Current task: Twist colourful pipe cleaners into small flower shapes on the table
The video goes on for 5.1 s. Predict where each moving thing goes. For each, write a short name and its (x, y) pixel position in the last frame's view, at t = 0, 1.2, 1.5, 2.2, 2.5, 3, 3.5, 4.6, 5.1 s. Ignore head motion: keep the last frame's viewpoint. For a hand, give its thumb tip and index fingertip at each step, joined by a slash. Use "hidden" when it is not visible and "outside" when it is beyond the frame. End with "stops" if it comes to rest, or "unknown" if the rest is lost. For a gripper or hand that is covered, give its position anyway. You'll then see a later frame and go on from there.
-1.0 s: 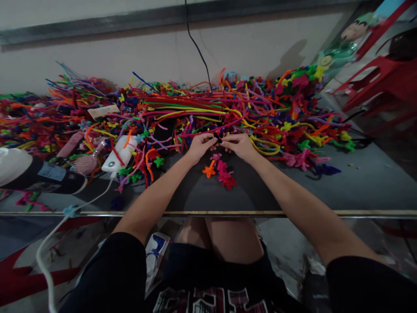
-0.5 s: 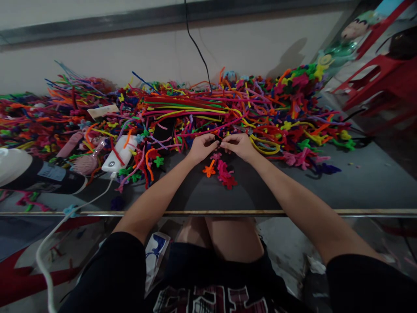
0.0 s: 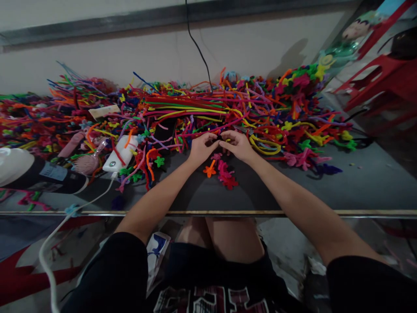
right hand: (219, 144)/(220, 138) (219, 143)/(223, 144) (219, 145)/(222, 146) (221, 136)/(223, 137) (219, 140)/(221, 138) (220, 141)/(222, 141) (219, 145)/(220, 145) (220, 143)/(218, 140) (219, 143)/(220, 141)

